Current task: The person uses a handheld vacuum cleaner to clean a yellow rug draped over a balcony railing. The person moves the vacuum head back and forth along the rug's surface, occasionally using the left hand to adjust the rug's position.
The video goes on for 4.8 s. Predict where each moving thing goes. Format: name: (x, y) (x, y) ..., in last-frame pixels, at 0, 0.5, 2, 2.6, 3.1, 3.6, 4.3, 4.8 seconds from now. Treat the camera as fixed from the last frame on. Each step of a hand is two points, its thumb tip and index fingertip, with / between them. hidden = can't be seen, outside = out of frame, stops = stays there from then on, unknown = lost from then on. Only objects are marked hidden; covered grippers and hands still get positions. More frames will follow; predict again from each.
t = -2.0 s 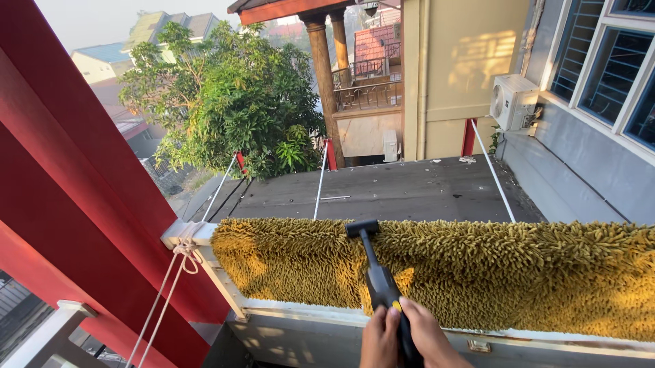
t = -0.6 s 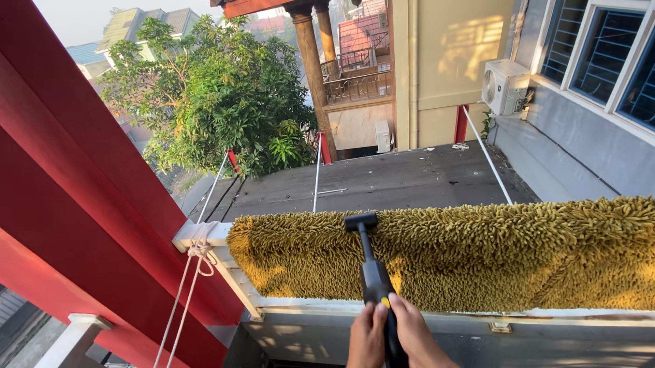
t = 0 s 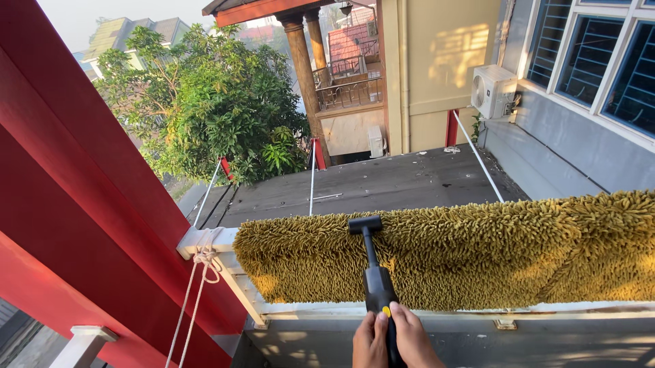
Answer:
black handheld vacuum cleaner: (379, 285) (371, 280) (363, 272) (349, 290) (342, 279) (339, 267) (332, 286) (323, 280)
left hand: (381, 309)/(383, 317) (371, 304)/(373, 315) (363, 295)/(364, 308) (345, 314)/(346, 327) (339, 301)/(341, 317) (339, 286)/(341, 301) (329, 312)/(328, 325) (316, 305)/(319, 310)
right hand: (396, 303)/(389, 307) (385, 298)/(379, 302) (378, 290)/(370, 296) (362, 306)/(355, 306) (354, 294)/(345, 303) (353, 279)/(344, 289) (345, 301)/(337, 303) (339, 300)/(335, 304)

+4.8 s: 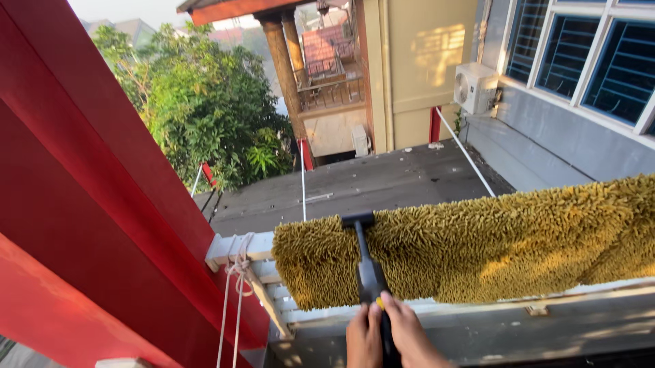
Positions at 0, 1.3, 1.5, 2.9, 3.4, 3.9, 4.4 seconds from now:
black handheld vacuum cleaner: (372, 279) (348, 285) (344, 283) (315, 295) (318, 296) (331, 297) (343, 296)
left hand: (374, 305)/(375, 311) (346, 307)/(349, 322) (344, 307)/(345, 321) (319, 320)/(322, 332) (325, 320)/(319, 318) (333, 324)/(329, 318) (341, 322)/(341, 319)
right hand: (388, 299)/(381, 304) (360, 298)/(351, 305) (360, 298)/(351, 305) (332, 305)/(321, 314) (335, 307)/(326, 311) (345, 314)/(342, 314) (354, 316)/(347, 321)

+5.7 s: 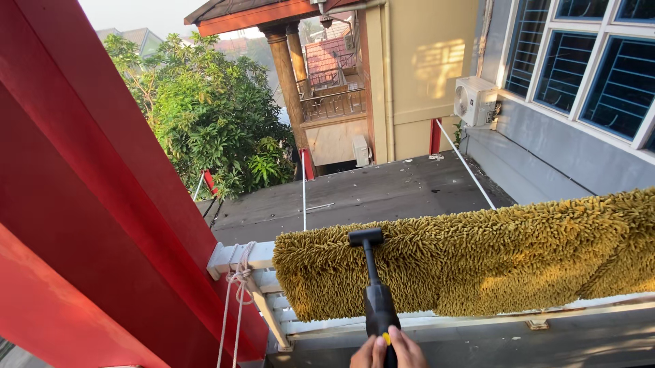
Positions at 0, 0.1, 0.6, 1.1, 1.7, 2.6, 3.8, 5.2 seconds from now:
black handheld vacuum cleaner: (380, 303) (385, 307) (402, 294) (414, 287) (427, 282) (454, 279) (485, 291) (517, 268)
left hand: (380, 332)/(375, 331) (384, 336)/(381, 334) (395, 321)/(398, 321) (407, 314)/(409, 320) (421, 307)/(425, 317) (451, 301)/(451, 315) (485, 317)/(482, 316) (520, 291)/(510, 300)
right hand: (392, 324)/(382, 325) (393, 324)/(385, 324) (411, 321)/(401, 320) (423, 313)/(414, 314) (434, 308)/(424, 311) (465, 304)/(454, 307) (495, 318)/(484, 320) (525, 290)/(511, 294)

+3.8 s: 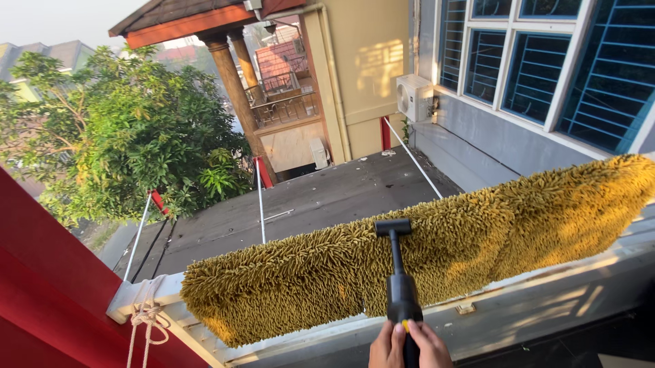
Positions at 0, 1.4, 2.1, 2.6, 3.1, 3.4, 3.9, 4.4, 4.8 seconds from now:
black handheld vacuum cleaner: (402, 294) (423, 270) (432, 284) (429, 275) (430, 264) (424, 276) (431, 261) (442, 253) (451, 255)
left hand: (398, 321)/(399, 320) (423, 294)/(417, 302) (421, 310)/(423, 312) (410, 266)/(404, 269) (388, 253)/(385, 238) (387, 257)/(385, 243) (380, 259)/(379, 252) (380, 250)/(378, 249) (377, 249)/(375, 251)
right hand: (413, 319)/(404, 322) (432, 291)/(422, 295) (437, 302)/(425, 307) (426, 294)/(419, 306) (428, 279)/(421, 295) (419, 292)/(410, 307) (426, 271)/(416, 285) (433, 262)/(426, 277) (442, 265)/(435, 281)

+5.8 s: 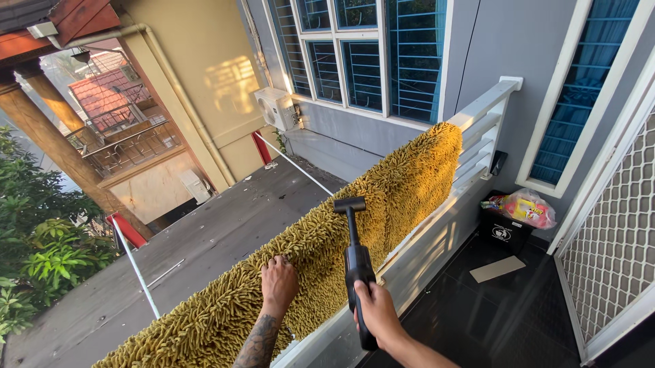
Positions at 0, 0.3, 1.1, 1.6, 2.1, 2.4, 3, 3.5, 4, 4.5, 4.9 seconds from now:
black handheld vacuum cleaner: (358, 266) (360, 241) (366, 243) (373, 254) (380, 262) (374, 241) (378, 258) (381, 253) (378, 257) stops
left hand: (287, 274)/(283, 275) (287, 273)/(284, 274) (290, 276)/(282, 258) (288, 280)/(279, 270) (283, 285)/(273, 262) (283, 286)/(272, 263) (315, 297)/(293, 276) (398, 295)/(396, 308) (391, 288)/(384, 284) (388, 279)/(388, 281) (388, 276)/(386, 274)
right hand: (356, 278)/(355, 293) (359, 252)/(359, 268) (368, 255)/(369, 273) (374, 264)/(375, 280) (383, 276)/(383, 291) (378, 249)/(382, 266) (387, 269)/(386, 284) (392, 264)/(391, 277) (398, 267)/(390, 275) (392, 272)/(383, 279) (391, 271)/(383, 278)

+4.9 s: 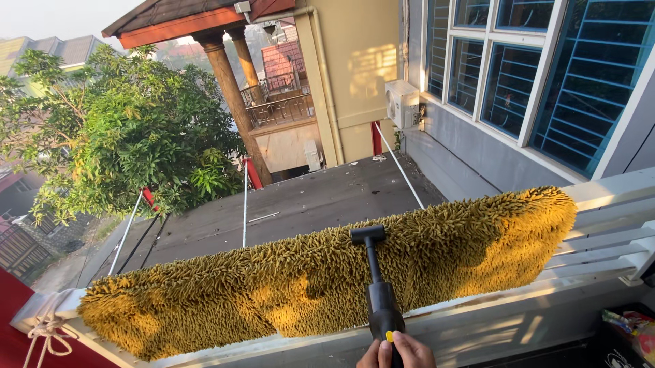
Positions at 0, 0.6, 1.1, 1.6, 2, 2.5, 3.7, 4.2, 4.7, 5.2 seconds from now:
black handheld vacuum cleaner: (383, 303) (376, 298) (379, 289) (387, 286) (403, 296) (410, 289) (426, 280) (418, 286) (400, 293) (385, 306)
left hand: (383, 332)/(386, 328) (375, 331)/(380, 333) (377, 317)/(382, 322) (390, 312)/(397, 321) (410, 324)/(411, 325) (416, 322)/(415, 322) (435, 308)/(439, 318) (425, 315)/(426, 320) (409, 320)/(408, 322) (391, 332)/(387, 326)
right hand: (396, 328)/(387, 330) (391, 321)/(384, 325) (391, 311)/(385, 315) (402, 306)/(395, 315) (422, 323)/(415, 326) (427, 314)/(417, 318) (441, 305)/(430, 311) (436, 310)/(424, 318) (420, 315)/(408, 323) (404, 326)/(392, 334)

